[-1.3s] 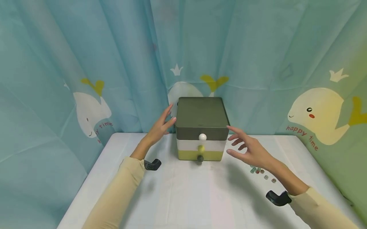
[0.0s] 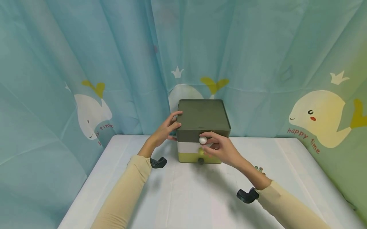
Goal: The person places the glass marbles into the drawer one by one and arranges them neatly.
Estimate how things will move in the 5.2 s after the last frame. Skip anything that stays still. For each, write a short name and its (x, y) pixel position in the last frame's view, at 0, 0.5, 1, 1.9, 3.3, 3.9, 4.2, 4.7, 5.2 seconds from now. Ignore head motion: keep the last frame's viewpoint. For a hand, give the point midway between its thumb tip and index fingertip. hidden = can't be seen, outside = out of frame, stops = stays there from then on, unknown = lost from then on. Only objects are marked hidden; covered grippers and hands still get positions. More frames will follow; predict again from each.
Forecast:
dark green drawer with white knob: (203, 135) (203, 136) (203, 136) (204, 139) (205, 151) (205, 156) stops
right hand: (201, 143) (202, 143) (201, 143) (203, 151) (205, 174) (205, 184) (204, 185) (204, 186) (212, 188)

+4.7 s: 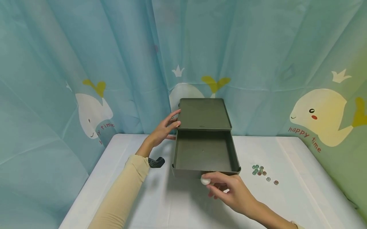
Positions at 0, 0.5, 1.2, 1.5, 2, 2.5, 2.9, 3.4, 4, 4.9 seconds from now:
right hand: (205, 185) (213, 187) (250, 184) (263, 176) (276, 173) (278, 178) (277, 182) stops

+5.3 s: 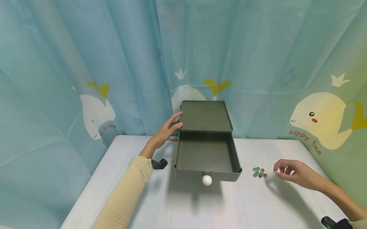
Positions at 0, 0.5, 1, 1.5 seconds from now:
brownish glass marble: (275, 172) (271, 155) (266, 138) (258, 128)
right hand: (277, 175) (272, 158) (268, 142) (260, 131)

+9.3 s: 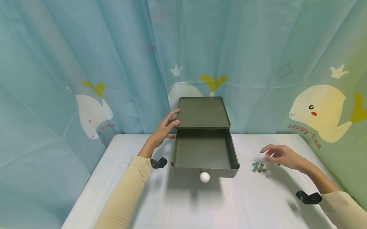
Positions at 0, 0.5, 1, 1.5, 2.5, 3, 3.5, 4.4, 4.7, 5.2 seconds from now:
greenish glass marble: (261, 165) (261, 165) (261, 165) (261, 165) (262, 165) (262, 165) (262, 165) (263, 156) (263, 151) (262, 133)
right hand: (264, 157) (263, 161) (263, 165) (262, 166) (262, 168) (262, 168) (263, 168) (264, 159) (264, 154) (263, 137)

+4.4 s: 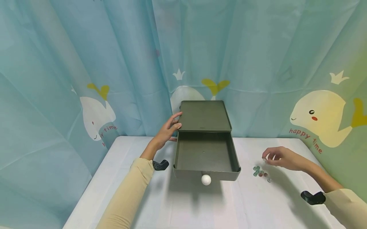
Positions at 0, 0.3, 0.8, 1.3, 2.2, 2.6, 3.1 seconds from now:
greenish glass marble: (264, 160) (264, 154) (263, 136) (261, 126) (246, 126) (230, 126) (211, 128)
right hand: (266, 162) (265, 157) (264, 140) (262, 130) (247, 129) (231, 130) (211, 132)

